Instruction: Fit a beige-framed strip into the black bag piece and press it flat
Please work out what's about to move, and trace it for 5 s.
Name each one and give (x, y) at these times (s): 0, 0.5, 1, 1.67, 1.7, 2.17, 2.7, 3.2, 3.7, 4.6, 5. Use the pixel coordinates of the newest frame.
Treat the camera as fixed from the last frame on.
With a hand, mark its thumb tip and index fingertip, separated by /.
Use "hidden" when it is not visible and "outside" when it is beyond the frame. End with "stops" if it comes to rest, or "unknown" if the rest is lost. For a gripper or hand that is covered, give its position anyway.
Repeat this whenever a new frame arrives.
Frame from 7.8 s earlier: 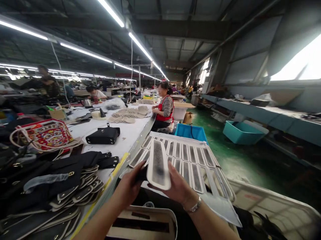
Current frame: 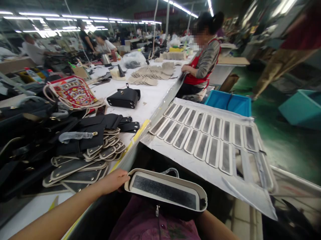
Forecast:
black bag piece with beige lining: (165, 203) (157, 202) (158, 201) (158, 203) (158, 203) (159, 204) (161, 205) (156, 204) stops
beige-framed strip: (166, 191) (156, 189) (159, 190) (160, 191) (160, 191) (161, 192) (162, 193) (156, 192) stops

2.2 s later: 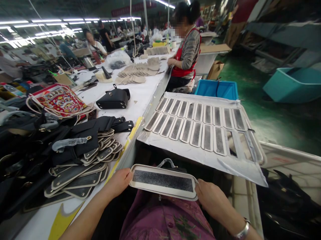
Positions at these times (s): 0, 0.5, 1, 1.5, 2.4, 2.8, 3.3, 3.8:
black bag piece with beige lining: (164, 192) (165, 192) (160, 193) (160, 191) (159, 192) (159, 191) stops
left hand: (133, 171)/(129, 179) (134, 173)/(130, 181) (134, 174)/(129, 183) (135, 172)/(131, 181) (135, 174)/(129, 182) (136, 173)/(129, 180) (175, 210)/(183, 188) (172, 199)/(183, 185)
right hand: (198, 184)/(197, 191) (198, 185)/(198, 192) (196, 188)/(201, 199) (197, 192)/(200, 199) (192, 176)/(195, 188) (193, 187)/(196, 200) (194, 184)/(200, 201) (197, 202)/(199, 210)

